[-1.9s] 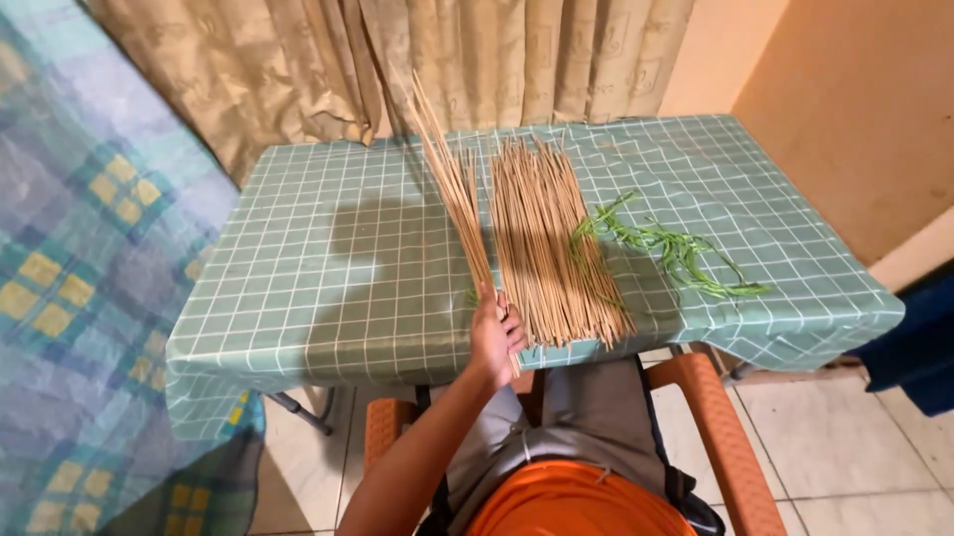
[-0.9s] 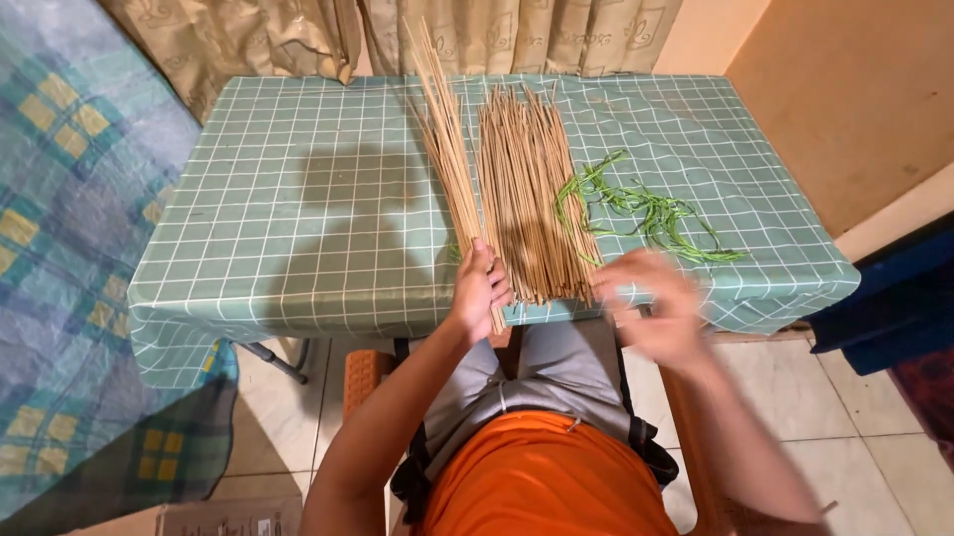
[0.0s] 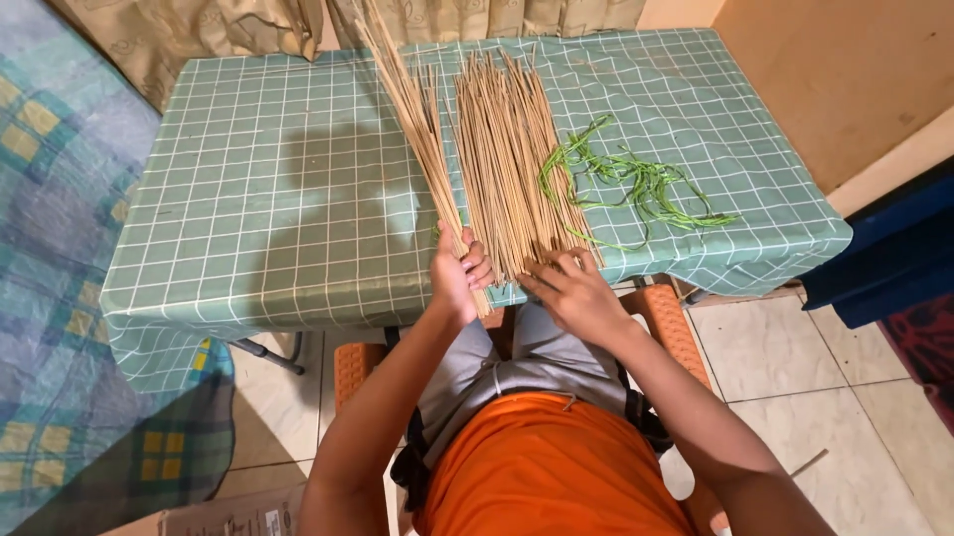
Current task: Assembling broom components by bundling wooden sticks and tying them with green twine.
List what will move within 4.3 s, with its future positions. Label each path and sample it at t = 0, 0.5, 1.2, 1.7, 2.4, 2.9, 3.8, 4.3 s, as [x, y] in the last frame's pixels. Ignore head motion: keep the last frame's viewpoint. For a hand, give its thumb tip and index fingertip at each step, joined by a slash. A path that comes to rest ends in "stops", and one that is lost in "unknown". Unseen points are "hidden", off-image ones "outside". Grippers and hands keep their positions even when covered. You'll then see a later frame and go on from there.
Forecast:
bundle of thin wooden sticks: [432, 167] [434, 165] [450, 192] [459, 183] [434, 178] stops
single thin wooden stick: hidden [523, 191] [467, 203] hidden hidden hidden hidden hidden
left hand: [437, 224]/[468, 244] [437, 224]/[469, 244] [470, 227]/[484, 244] [471, 233]/[494, 234] [460, 226]/[473, 234] [465, 227]/[482, 230] [454, 226]/[475, 239] [451, 225]/[473, 237]
right hand: [537, 294]/[523, 283] [538, 287]/[530, 283] [522, 316]/[526, 318] [522, 301]/[526, 289] [548, 276]/[546, 272] [530, 318]/[533, 322] [540, 283]/[540, 257] [550, 269]/[549, 270]

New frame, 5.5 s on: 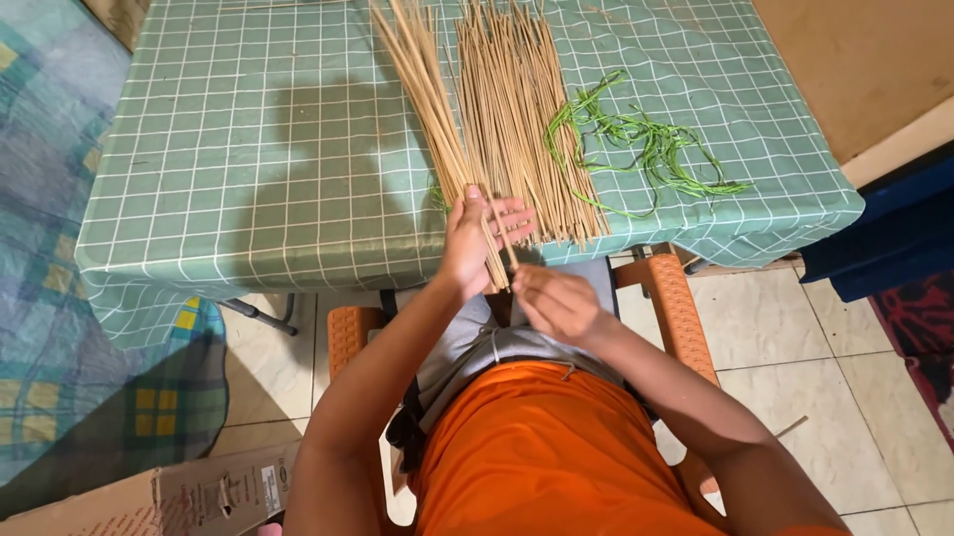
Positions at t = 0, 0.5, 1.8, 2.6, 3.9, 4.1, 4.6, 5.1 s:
left hand: [464, 185]/[487, 192] [478, 197]/[500, 207] [454, 185]/[481, 194] [453, 189]/[486, 218] [470, 191]/[486, 211] [470, 190]/[487, 211] [477, 197]/[491, 210] [475, 188]/[496, 205]
right hand: [517, 289]/[519, 298] [526, 270]/[527, 252] [500, 310]/[490, 289] [539, 257]/[536, 218] [544, 256]/[542, 254] [542, 258]/[540, 255] [509, 306]/[508, 309] [502, 308]/[499, 301]

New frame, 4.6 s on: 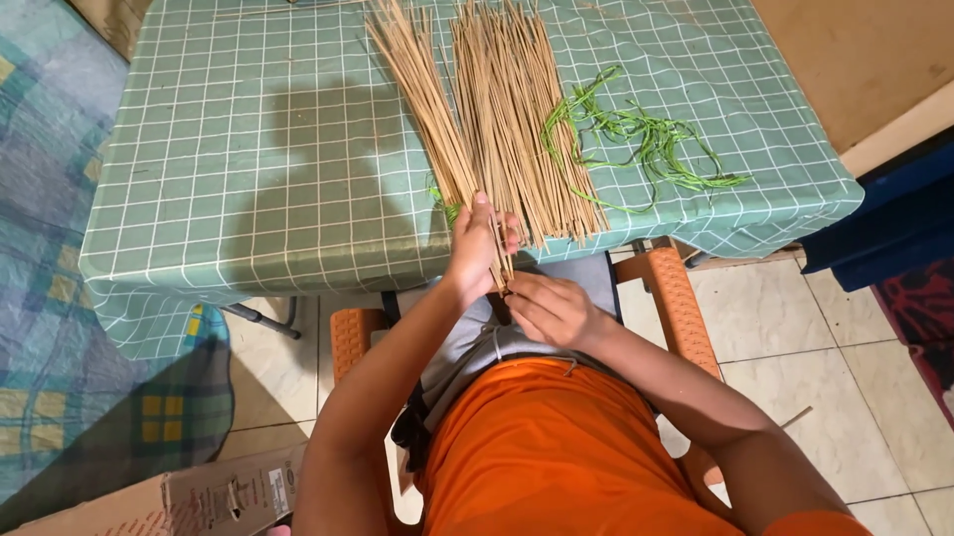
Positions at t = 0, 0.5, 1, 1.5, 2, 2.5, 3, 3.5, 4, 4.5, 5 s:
bundle of thin wooden sticks: [450, 149] [457, 150] [461, 148] [432, 123] [428, 118] [421, 120] [422, 126] [457, 134] [445, 134] stops
left hand: [476, 195]/[490, 208] [473, 187]/[495, 203] [471, 190]/[492, 215] [451, 174]/[477, 205] [438, 172]/[464, 203] [431, 169]/[456, 198] [429, 169]/[454, 198] [458, 176]/[475, 205] [457, 176]/[480, 190] [439, 174]/[467, 190] [449, 174]/[470, 190]
right hand: [510, 303]/[509, 306] [504, 306]/[500, 299] [501, 301]/[500, 289] [230, 442]/[208, 387] [254, 457]/[240, 430] [361, 518]/[355, 508] [538, 267]/[536, 249] [551, 248]/[552, 250] [517, 275]/[522, 276] [482, 278]/[477, 267] [522, 253]/[503, 238]

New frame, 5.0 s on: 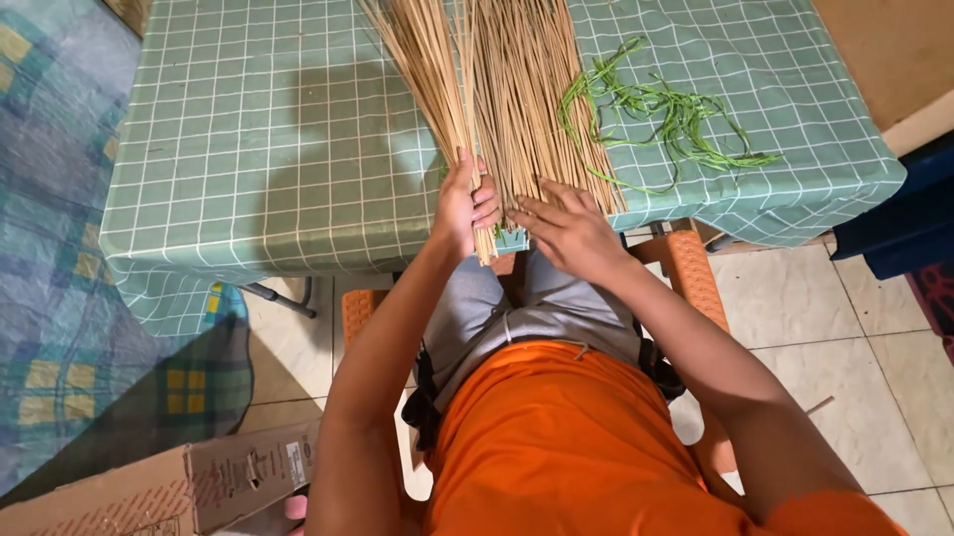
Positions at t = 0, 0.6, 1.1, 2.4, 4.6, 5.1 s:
left hand: [459, 150]/[481, 168] [461, 152]/[480, 169] [467, 154]/[481, 171] [473, 158]/[483, 160] [475, 154]/[483, 163] [483, 151]/[487, 163]
right hand: [533, 232]/[514, 217] [542, 221]/[538, 219] [565, 214]/[562, 202] [495, 280]/[495, 260] unknown

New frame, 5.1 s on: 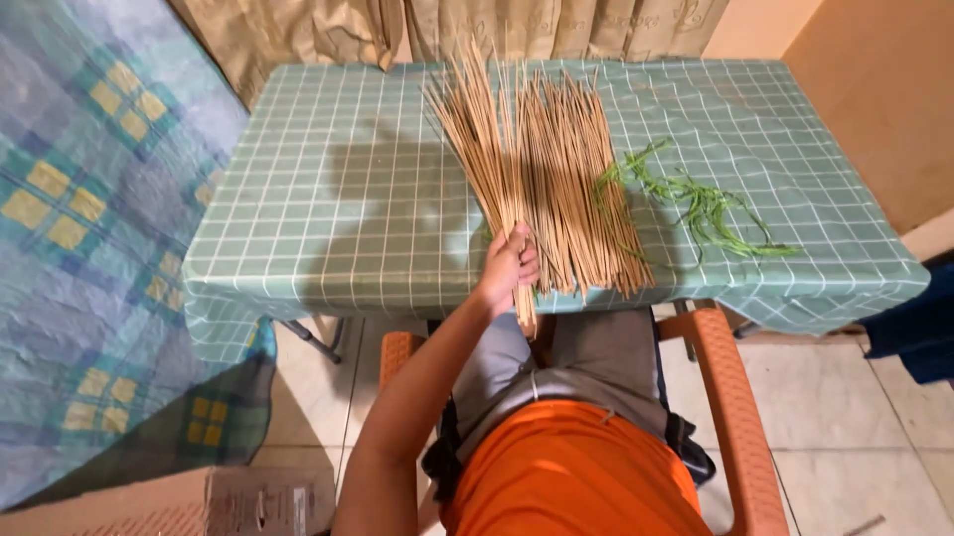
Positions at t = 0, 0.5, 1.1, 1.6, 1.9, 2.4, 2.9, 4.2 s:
left hand: [519, 223]/[522, 233] [519, 223]/[531, 230] [519, 227]/[524, 236] [517, 227]/[524, 234] [517, 226]/[524, 234] [529, 234]/[536, 239] [507, 223]/[530, 239] [479, 221]/[514, 239]

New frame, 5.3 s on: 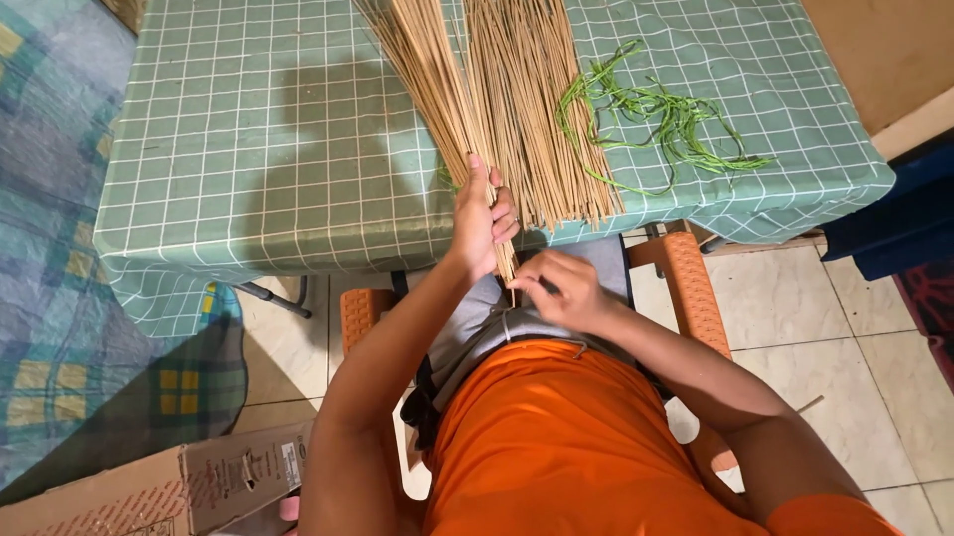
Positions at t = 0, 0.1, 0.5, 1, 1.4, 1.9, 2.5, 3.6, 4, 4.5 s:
bundle of thin wooden sticks: [462, 127] [465, 124] [448, 123] [454, 126] [450, 129] [485, 119] [464, 117] [444, 126] [442, 131] [455, 135]
single thin wooden stick: hidden hidden hidden [535, 138] [481, 137] hidden hidden hidden hidden hidden
single thin wooden stick: hidden hidden hidden hidden hidden hidden hidden [546, 152] [554, 143] [562, 130]
left hand: [465, 159]/[498, 182] [470, 160]/[497, 186] [457, 158]/[482, 183] [466, 162]/[487, 186] [465, 162]/[492, 181] [499, 164]/[511, 191] [485, 154]/[487, 188] [480, 161]/[508, 179] [508, 177]/[501, 181] [511, 172]/[502, 185]
right hand: [511, 282]/[517, 285] [511, 279]/[524, 274] [548, 229]/[542, 220] [574, 228]/[580, 228] [534, 285]/[539, 289] [516, 283]/[528, 280] [555, 215]/[552, 216] [533, 281]/[525, 274] [526, 265]/[526, 272] [520, 275]/[520, 275]

